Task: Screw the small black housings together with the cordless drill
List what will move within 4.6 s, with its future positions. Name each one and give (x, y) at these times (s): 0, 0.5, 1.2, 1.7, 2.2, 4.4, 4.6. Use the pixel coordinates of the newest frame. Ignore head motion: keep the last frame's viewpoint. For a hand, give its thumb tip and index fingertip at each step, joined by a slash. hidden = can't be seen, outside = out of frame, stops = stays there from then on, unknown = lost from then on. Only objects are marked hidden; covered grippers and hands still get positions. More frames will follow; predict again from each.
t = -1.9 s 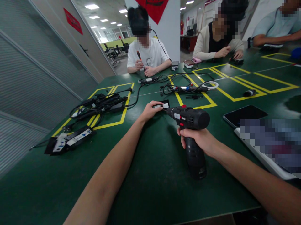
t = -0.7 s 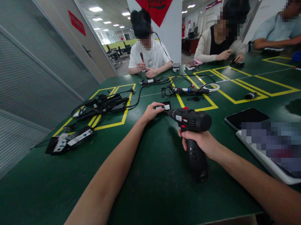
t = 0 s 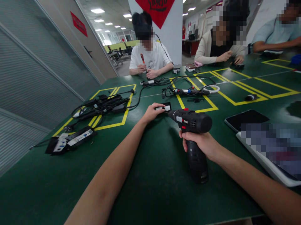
black cordless drill: (194, 136) (195, 136) (194, 136) (193, 137) (194, 140) (181, 154) (181, 154)
left hand: (164, 110)/(165, 106) (164, 111)/(165, 106) (164, 110)/(165, 106) (164, 110)/(165, 106) (164, 111)/(165, 106) (168, 117)/(168, 103) (163, 113)/(165, 106)
right hand: (181, 135)/(180, 136) (180, 135)/(180, 136) (180, 135)/(180, 136) (181, 136)/(180, 137) (178, 139)/(177, 131) (173, 100)/(168, 101) (174, 102)/(169, 101)

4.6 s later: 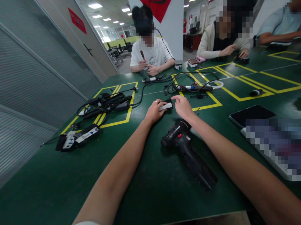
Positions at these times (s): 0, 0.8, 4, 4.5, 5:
small black housing: (165, 106) (162, 107) (52, 194) (52, 194) hidden
white insert plate: hidden (171, 95) hidden hidden (29, 196)
left hand: (166, 110)/(168, 103) (163, 107)/(162, 103) unknown
right hand: (177, 99)/(172, 98) (178, 97)/(179, 97) (158, 120)/(160, 122) (159, 120)/(160, 122) (158, 125)/(150, 120)

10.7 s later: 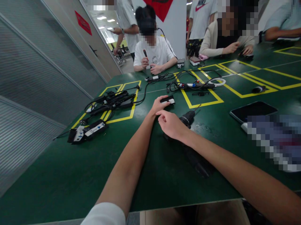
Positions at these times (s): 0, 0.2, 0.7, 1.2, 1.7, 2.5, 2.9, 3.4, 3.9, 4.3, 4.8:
black cordless drill: (187, 149) (187, 149) (184, 136) (196, 116) (201, 119) (200, 119) (200, 119) (199, 122) (195, 125) stops
left hand: (169, 103)/(167, 97) (171, 105)/(170, 97) (170, 106)/(171, 100) stops
right hand: (159, 119)/(155, 116) (171, 133)/(170, 117) (179, 142)/(181, 118) (184, 117)/(183, 109) (187, 117)/(185, 116) (187, 119)/(187, 118) (186, 119)/(187, 119) (185, 122)/(188, 124) (182, 127)/(181, 123) (184, 124)/(184, 124) (183, 124)/(184, 123)

